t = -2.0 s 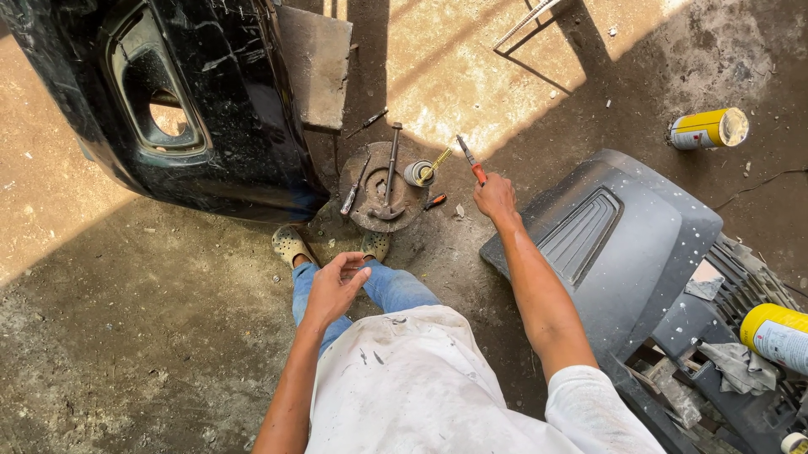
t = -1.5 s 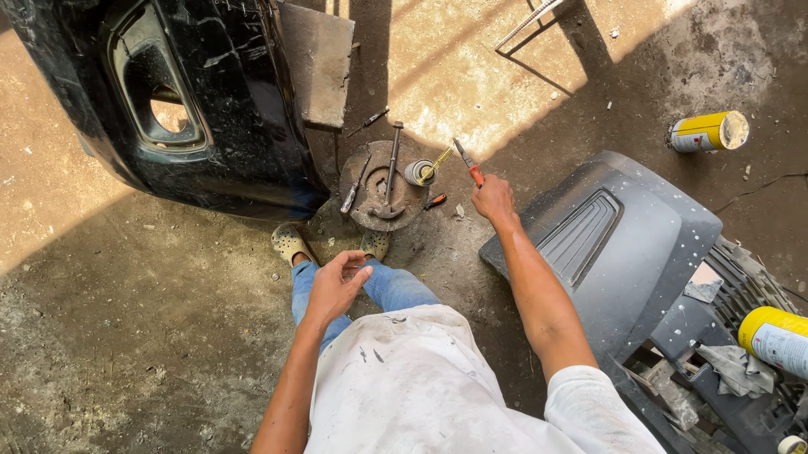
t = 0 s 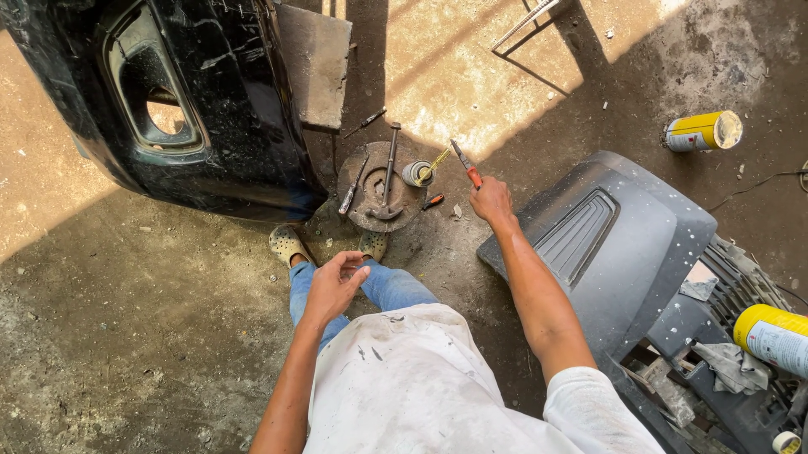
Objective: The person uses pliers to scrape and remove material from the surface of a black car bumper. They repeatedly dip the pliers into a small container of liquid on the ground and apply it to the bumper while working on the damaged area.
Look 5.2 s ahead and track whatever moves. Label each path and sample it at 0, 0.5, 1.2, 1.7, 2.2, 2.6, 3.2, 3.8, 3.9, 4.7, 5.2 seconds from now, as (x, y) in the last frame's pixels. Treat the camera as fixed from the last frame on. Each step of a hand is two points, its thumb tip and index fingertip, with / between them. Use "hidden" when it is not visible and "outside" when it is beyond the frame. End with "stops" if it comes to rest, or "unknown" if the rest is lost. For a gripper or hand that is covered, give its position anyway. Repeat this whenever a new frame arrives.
orange-handled needle-nose pliers: (470, 168) (470, 167) (470, 165) (470, 166) (471, 167) (472, 165) (472, 155) (220, 173) (182, 162) outside outside
left hand: (369, 270)/(361, 255) (366, 272)/(359, 256) (362, 272)/(355, 258) (363, 267)/(357, 258) (363, 268)/(357, 262) (361, 271)/(354, 269) (296, 291)/(290, 289) outside outside outside outside
right hand: (474, 188)/(480, 191) (473, 187)/(479, 189) (474, 184)/(482, 184) (475, 186)/(482, 187) (475, 185)/(482, 185) (476, 185)/(484, 183) (469, 176)/(479, 175) (219, 196)/(234, 185) (179, 185)/(196, 177) outside outside

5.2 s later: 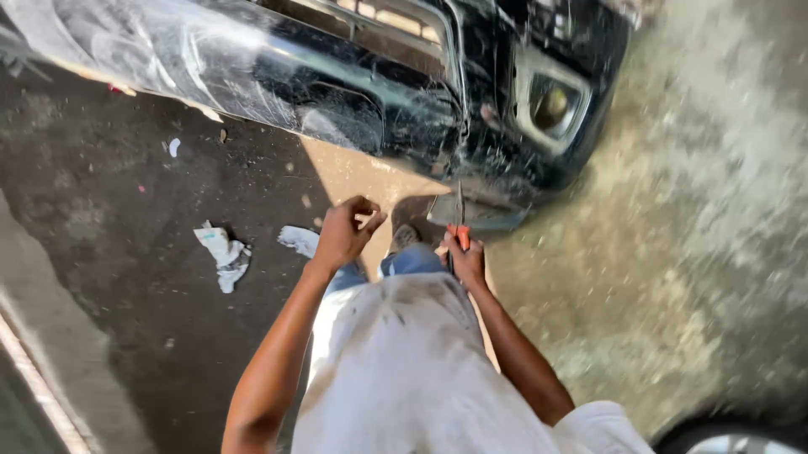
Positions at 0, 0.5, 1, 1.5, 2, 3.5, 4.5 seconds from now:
orange-handled needle-nose pliers: (460, 227) (414, 220) (386, 169) (384, 162) (383, 161) stops
left hand: (383, 213)/(374, 211) (394, 111)/(406, 60) (380, 103)/(399, 59) (381, 102)/(396, 60) (380, 102)/(398, 59) stops
right hand: (447, 240)/(445, 240) (395, 215)/(394, 215) (377, 158)/(377, 153) (379, 152)/(376, 150) (379, 150)/(375, 151) (374, 147)/(369, 142) (375, 145)/(365, 142)

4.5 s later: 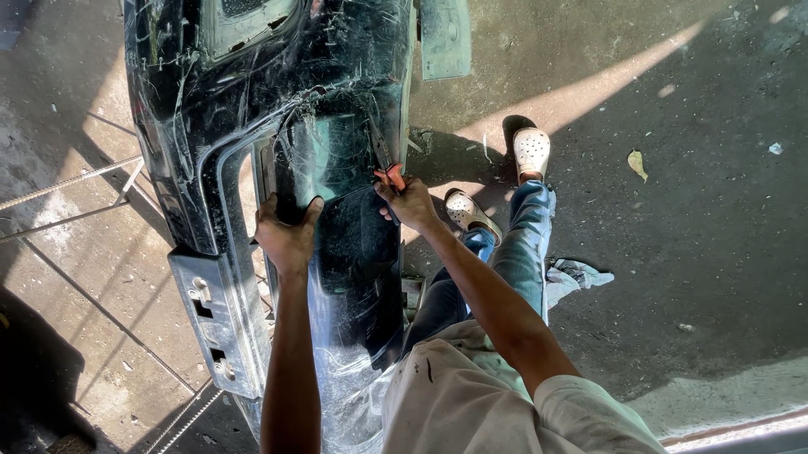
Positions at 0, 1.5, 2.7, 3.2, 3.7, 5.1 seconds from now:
orange-handled needle-nose pliers: (388, 170) (397, 172) (410, 172) (518, 116) outside outside
left hand: (326, 202)/(272, 197) (324, 202)/(279, 197) (324, 203)/(277, 200) (449, 191)/(432, 188) (509, 82)/(494, 95) outside
right hand: (377, 185)/(381, 193) (392, 184)/(388, 182) (404, 181)/(405, 181) (525, 133)/(526, 137) (546, 5)/(537, 8) outside

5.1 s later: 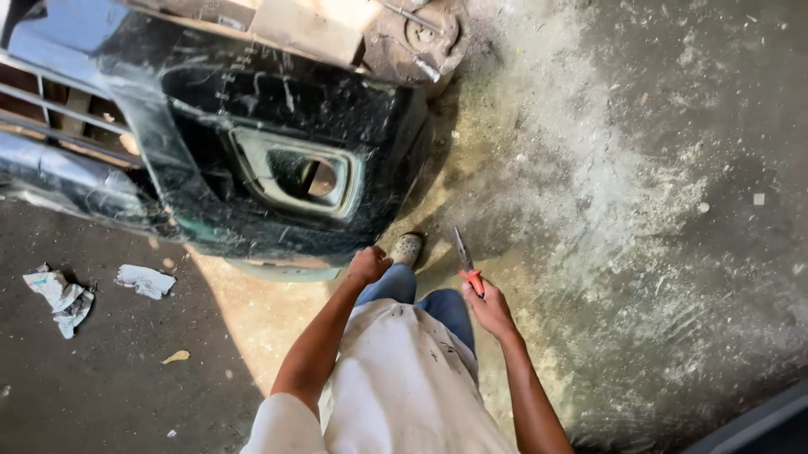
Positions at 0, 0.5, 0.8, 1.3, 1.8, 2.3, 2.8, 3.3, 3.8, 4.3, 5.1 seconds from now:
orange-handled needle-nose pliers: (470, 271) (558, 128) (603, 85) (590, 37) outside outside outside outside outside outside outside
left hand: (390, 265)/(382, 260) (459, 99)/(448, 103) (461, 22)/(448, 26) (447, 21)/(438, 24) outside outside outside outside outside outside outside/(477, 4)
right hand: (462, 288)/(462, 277) (559, 132)/(553, 130) (601, 90)/(596, 95) (590, 40)/(583, 48) outside/(598, 1) outside outside outside outside outside outside

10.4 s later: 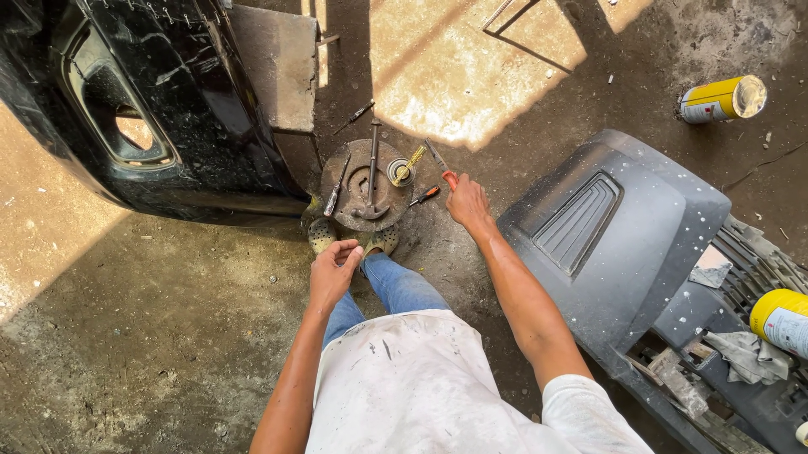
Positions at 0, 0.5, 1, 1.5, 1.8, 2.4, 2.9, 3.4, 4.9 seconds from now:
left hand: (360, 249)/(355, 243) (362, 248)/(357, 242) (362, 248)/(358, 242) (363, 249)/(361, 242) (365, 250)/(364, 244) (362, 252)/(361, 247) (361, 253)/(359, 250) (354, 255)/(353, 252) (340, 262)/(341, 260)

